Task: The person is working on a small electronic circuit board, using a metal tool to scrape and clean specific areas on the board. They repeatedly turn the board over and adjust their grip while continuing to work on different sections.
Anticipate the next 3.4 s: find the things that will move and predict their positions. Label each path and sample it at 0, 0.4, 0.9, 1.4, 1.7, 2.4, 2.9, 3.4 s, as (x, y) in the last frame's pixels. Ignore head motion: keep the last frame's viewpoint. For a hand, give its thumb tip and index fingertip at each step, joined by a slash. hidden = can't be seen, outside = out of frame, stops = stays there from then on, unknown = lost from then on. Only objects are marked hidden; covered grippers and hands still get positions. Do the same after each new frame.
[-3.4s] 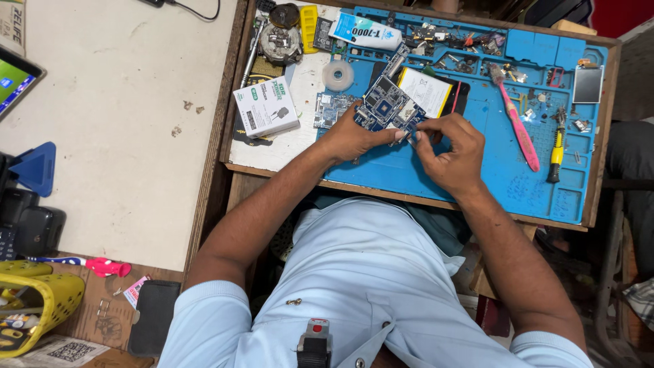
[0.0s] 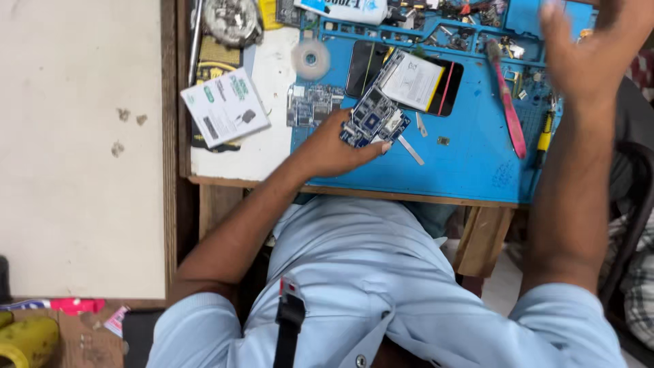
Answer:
blue circuit board: (373, 120) (365, 115) (372, 115) (371, 122) (367, 124) (364, 115) (364, 109) (365, 104)
tiny metal component: (442, 141) (442, 141) (443, 143) (442, 148) (426, 141) (414, 123) (419, 117) (412, 129)
left hand: (386, 151)/(382, 137) (387, 144)/(381, 125) (391, 146)/(385, 132) (391, 152)/(384, 135) (390, 152)/(382, 120) (384, 147)/(381, 122) (386, 140)/(383, 112) (386, 135)/(378, 102)
right hand: (547, 50)/(562, 40) (473, 145)/(478, 133) (449, 151)/(454, 143) (449, 149)/(453, 142) (433, 142)/(434, 128) (418, 136)/(417, 124) (427, 130)/(427, 121) (418, 142)/(419, 129)

